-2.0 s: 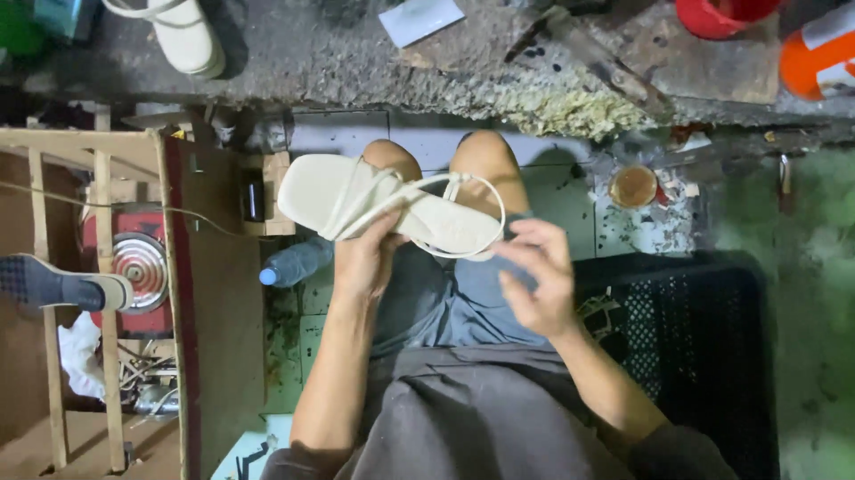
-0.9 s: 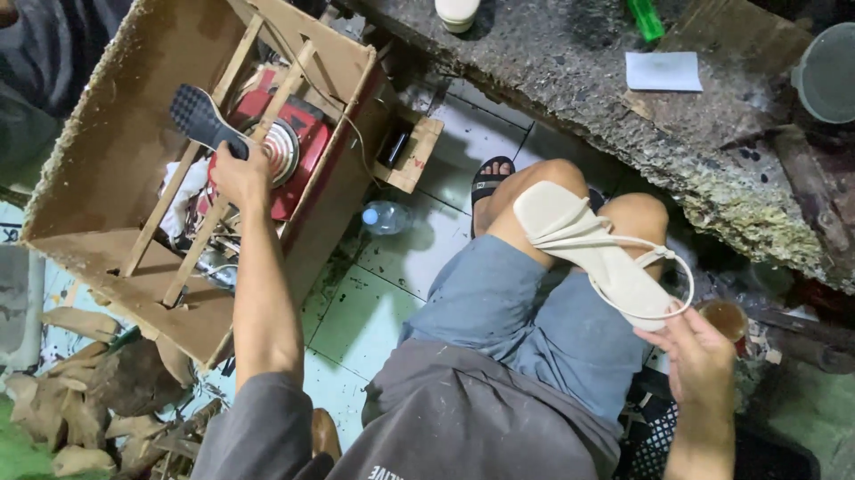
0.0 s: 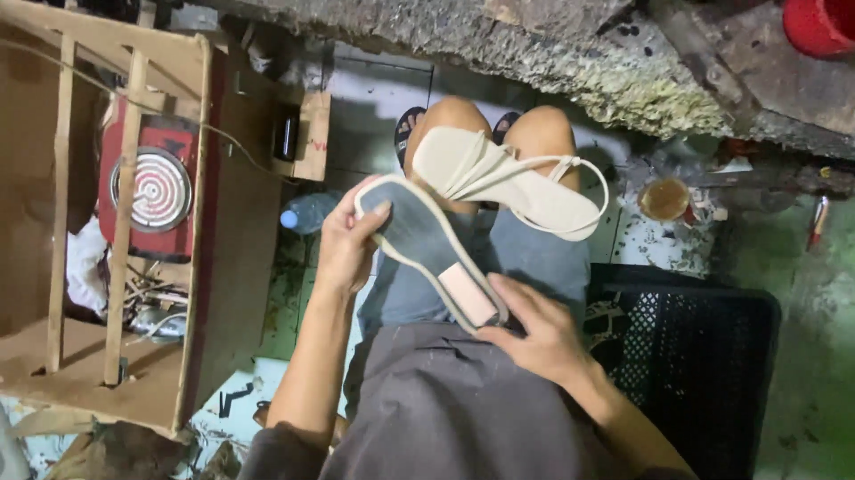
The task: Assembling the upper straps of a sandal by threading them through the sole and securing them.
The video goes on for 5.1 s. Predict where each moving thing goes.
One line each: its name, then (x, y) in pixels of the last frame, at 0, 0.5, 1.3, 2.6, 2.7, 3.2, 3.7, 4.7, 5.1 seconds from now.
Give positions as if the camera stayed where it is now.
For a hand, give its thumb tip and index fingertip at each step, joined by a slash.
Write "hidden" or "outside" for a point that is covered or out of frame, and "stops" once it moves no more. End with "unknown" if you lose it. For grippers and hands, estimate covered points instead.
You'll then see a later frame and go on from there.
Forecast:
cream strappy sandal upper: (508, 183) (495, 194) (530, 113) (487, 207) (478, 204) (463, 200) (462, 199) (460, 207) (452, 216)
black sole with cream rim: (430, 251) (458, 251) (517, 172) (457, 173) (445, 164) (446, 189) (443, 187) (447, 195) (444, 208)
left hand: (385, 205)/(374, 176) (390, 215)/(383, 189) (416, 156)/(374, 119) (388, 172)/(378, 137) (398, 185)/(381, 131) (407, 181)/(390, 140) (404, 181)/(389, 140) (399, 177)/(390, 154) (406, 199)/(391, 167)
right hand: (476, 326)/(493, 277) (555, 222)/(557, 215) (575, 179)/(576, 157) (530, 230)/(528, 221) (525, 231)/(522, 224) (516, 229)/(511, 219) (512, 225)/(508, 208) (510, 233)/(506, 220) (500, 236)/(506, 224)

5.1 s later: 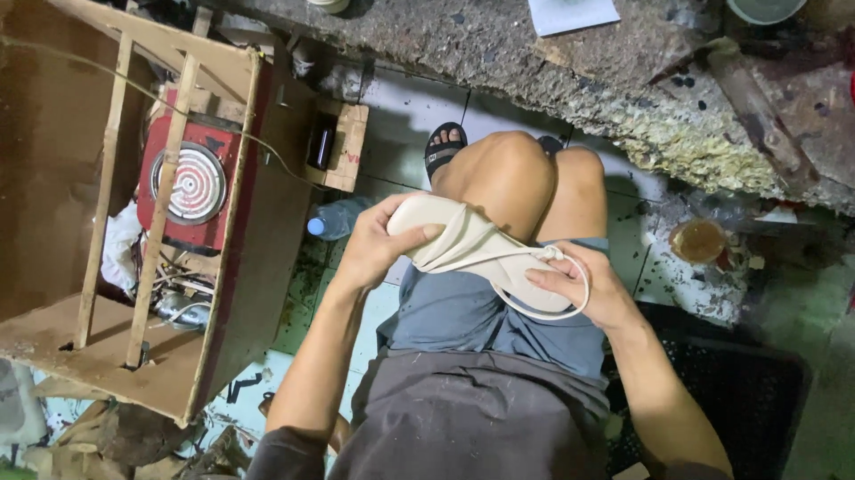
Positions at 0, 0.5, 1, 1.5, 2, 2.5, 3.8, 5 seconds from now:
cream strappy sandal upper: (481, 252) (484, 255) (495, 263) (490, 300) (479, 298) (484, 311) (469, 319) (525, 250)
black sole with cream rim: (478, 259) (482, 262) (495, 271) (483, 272) (460, 275) (465, 281) (469, 308) (524, 237)
left hand: (436, 230)/(425, 194) (438, 227)/(427, 212) (422, 260)/(428, 227) (468, 210)/(508, 217) (460, 206)/(486, 216) (459, 217)/(482, 240) (478, 304)/(497, 264) (513, 256)/(509, 232)
right hand: (528, 276)/(534, 263) (543, 291)/(551, 289) (569, 251)/(581, 250) (502, 273)/(499, 255) (464, 321)/(524, 257) (447, 320)/(523, 275) (445, 333)/(495, 280) (514, 263)/(517, 258)

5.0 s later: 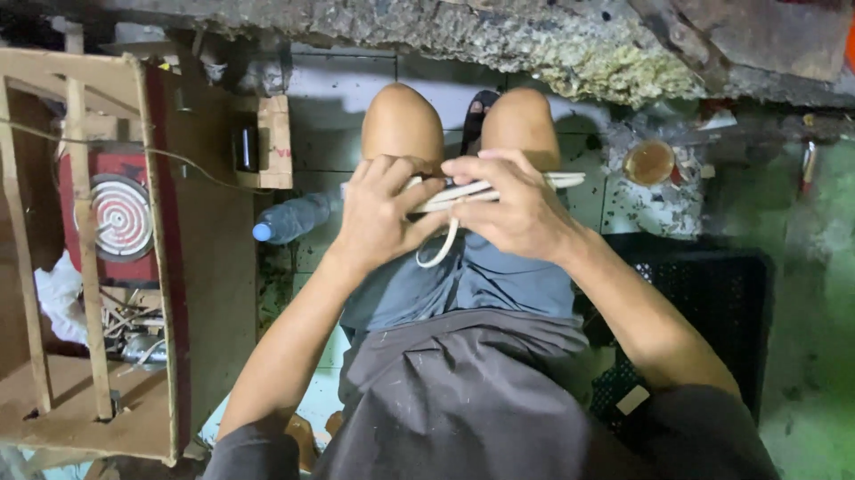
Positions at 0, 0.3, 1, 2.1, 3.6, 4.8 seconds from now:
cream strappy sandal upper: (461, 201) (462, 199) (449, 205) (467, 203) (521, 190) (528, 203)
black sole with cream rim: (457, 188) (462, 187) (449, 192) (465, 191) (507, 186) (517, 194)
left hand: (452, 210)/(442, 187) (458, 206)/(446, 190) (463, 205)/(439, 187) (459, 210)/(452, 189) (543, 205)/(547, 171) (531, 205)/(544, 194)
right hand: (452, 216)/(455, 211) (484, 191)/(479, 179) (468, 193)/(481, 204) (471, 218)/(477, 181) (540, 193)/(545, 171) (536, 203)/(536, 192)

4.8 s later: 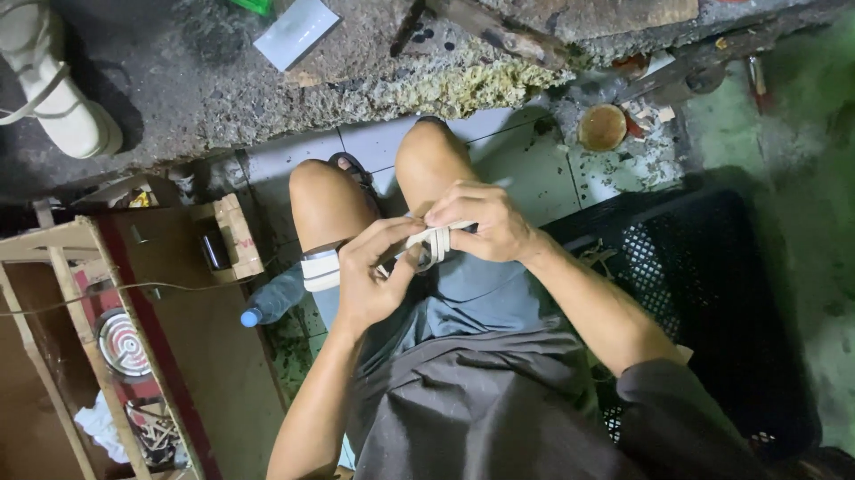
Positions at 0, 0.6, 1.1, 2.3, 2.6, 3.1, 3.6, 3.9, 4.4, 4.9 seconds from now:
cream strappy sandal upper: (421, 240) (419, 241) (425, 239) (443, 297) (414, 282) (415, 277) (426, 275) (423, 275) (422, 281) (425, 289)
black sole with cream rim: (407, 236) (406, 236) (410, 230) (441, 270) (414, 285) (416, 279) (426, 277) (423, 277) (422, 283) (425, 289)
left hand: (421, 243)/(427, 230) (448, 247)/(432, 219) (442, 229)/(439, 220) (430, 290)/(407, 271) (398, 256)/(368, 205) (395, 230)/(389, 206) (406, 234)/(403, 212) (396, 226)/(394, 214) (395, 228)/(397, 221) (410, 268)/(402, 244)
right hand: (434, 235)/(427, 227) (451, 226)/(436, 215) (450, 213)/(441, 218) (426, 293)/(408, 246) (395, 254)/(385, 214) (403, 234)/(396, 206) (418, 232)/(415, 213) (403, 234)/(397, 204) (400, 235)/(399, 216) (411, 258)/(409, 239)

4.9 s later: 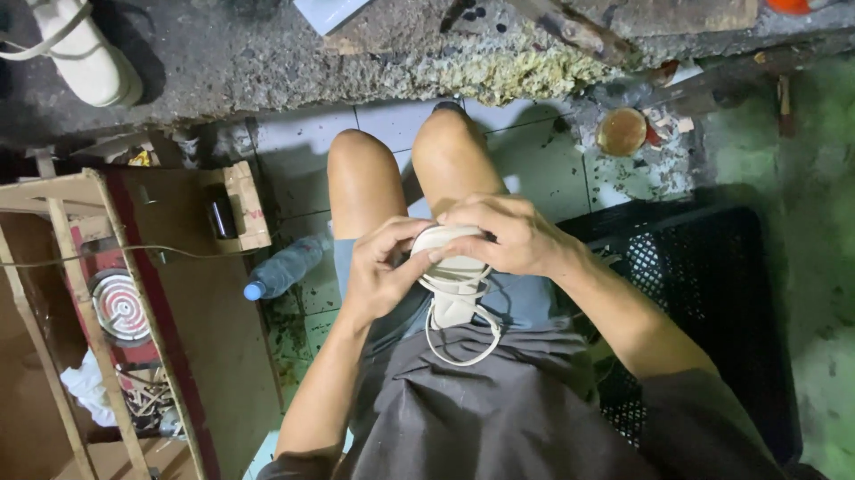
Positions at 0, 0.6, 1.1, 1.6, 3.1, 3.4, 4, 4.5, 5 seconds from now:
cream strappy sandal upper: (454, 276) (455, 276) (452, 275) (444, 278) (459, 303) (462, 316) (413, 257) (421, 246) (397, 258)
black sole with cream rim: (454, 276) (455, 276) (452, 275) (442, 264) (451, 280) (454, 297) (432, 238) (433, 233) (411, 241)
left hand: (436, 253)/(432, 227) (441, 253)/(436, 227) (441, 250)/(434, 229) (416, 257)/(406, 235) (445, 301)/(431, 278) (464, 304)/(450, 284) (392, 257)/(379, 236) (391, 260)/(375, 247) (365, 269)/(346, 258)
right hand: (444, 243)/(445, 223) (437, 245)/(434, 217) (428, 239)/(423, 223) (422, 245)/(426, 221) (479, 282)/(471, 265) (452, 298)/(447, 287) (387, 260)/(376, 242) (355, 271)/(355, 265) (354, 259)/(361, 256)

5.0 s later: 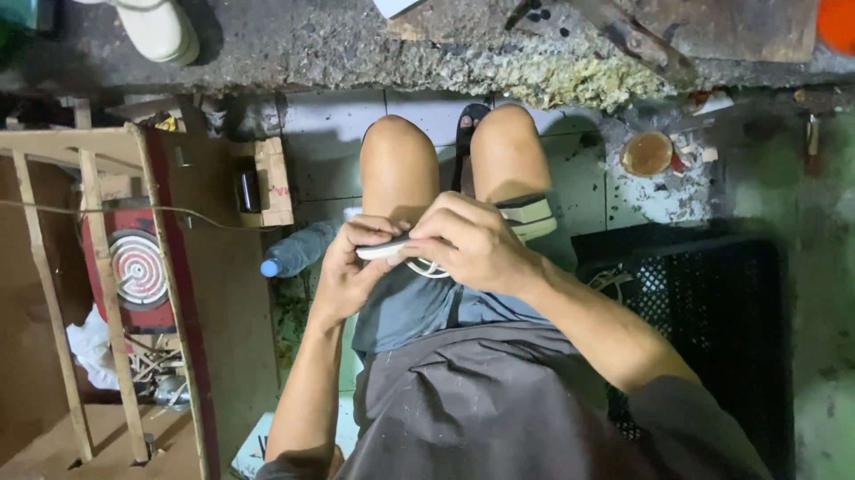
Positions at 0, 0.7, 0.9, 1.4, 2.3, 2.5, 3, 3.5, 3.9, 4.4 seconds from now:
cream strappy sandal upper: (441, 247) (435, 238) (438, 241) (433, 244) (452, 235) (455, 235) (455, 232) (456, 234) (463, 230) (473, 229)
black sole with cream rim: (457, 232) (448, 228) (452, 229) (446, 231) (452, 226) (456, 226) (456, 223) (459, 225) (464, 221) (474, 220)
left hand: (404, 255)/(388, 242) (414, 242)/(421, 223) (413, 244)/(421, 230) (417, 246)/(420, 234) (443, 248)/(437, 222) (445, 244)/(444, 221) (448, 235)/(443, 221) (455, 235)/(445, 221) (456, 234)/(443, 211) (458, 234)/(443, 211)
right hand: (404, 242)/(410, 239) (428, 240)/(426, 215) (426, 243)/(427, 224) (434, 236)/(426, 233) (454, 237)/(450, 222) (458, 234)/(452, 224) (462, 230)/(456, 221) (466, 230)/(455, 222) (492, 241)/(478, 210) (482, 230)/(485, 211)

